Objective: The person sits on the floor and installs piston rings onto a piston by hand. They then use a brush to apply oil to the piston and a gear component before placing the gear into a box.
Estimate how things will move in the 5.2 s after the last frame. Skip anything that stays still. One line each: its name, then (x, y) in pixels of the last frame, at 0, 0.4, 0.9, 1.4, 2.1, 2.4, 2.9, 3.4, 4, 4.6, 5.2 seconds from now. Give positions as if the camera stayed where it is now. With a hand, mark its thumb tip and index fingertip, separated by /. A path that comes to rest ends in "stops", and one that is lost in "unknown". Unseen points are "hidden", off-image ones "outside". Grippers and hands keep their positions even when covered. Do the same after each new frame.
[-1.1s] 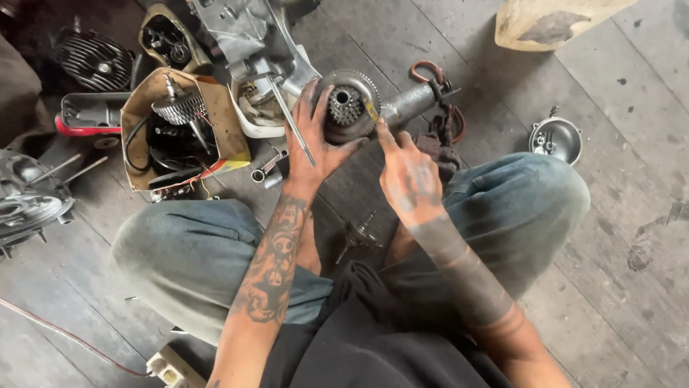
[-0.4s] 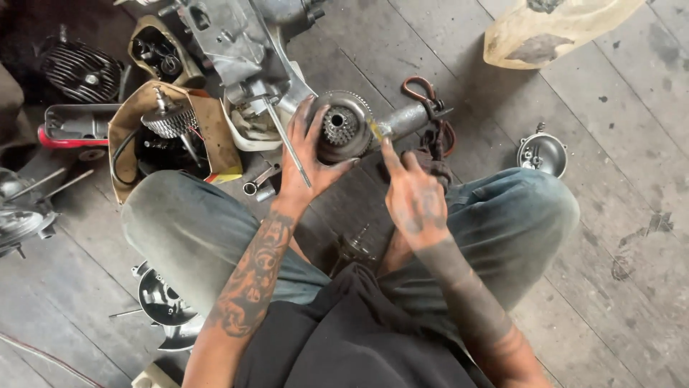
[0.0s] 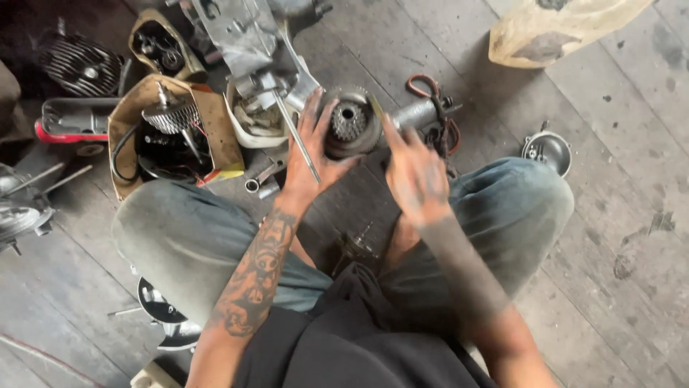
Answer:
small yellow-handled brush: (378, 110) (374, 96) (376, 124) (371, 105) (369, 109) (374, 109) (376, 117) (373, 106) (381, 97) (380, 101) (381, 105)
left hand: (361, 155)/(336, 96) (357, 158)/(342, 95) (356, 158)/(344, 92) (358, 159)/(345, 92) (355, 162)/(342, 90) (358, 156)/(336, 91) (369, 154)/(337, 94) (366, 157)/(340, 91) (359, 160)/(352, 99) stops
right hand: (401, 156)/(385, 116) (397, 151)/(385, 112) (397, 171)/(384, 127) (387, 161)/(377, 117) (394, 162)/(378, 122) (395, 161)/(382, 120) (403, 159)/(384, 119) (396, 161)/(382, 120) (408, 153)/(392, 114) (408, 146)/(389, 111) (421, 142)/(392, 111)

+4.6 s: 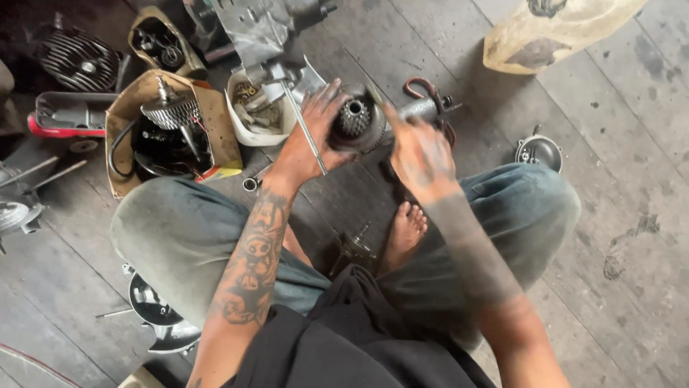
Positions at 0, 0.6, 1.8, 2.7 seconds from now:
small yellow-handled brush: (378, 98) (379, 102) (385, 110) (384, 108)
right hand: (404, 142)/(386, 108) (417, 139)/(389, 108) (419, 149)/(393, 114) (419, 147)/(392, 114)

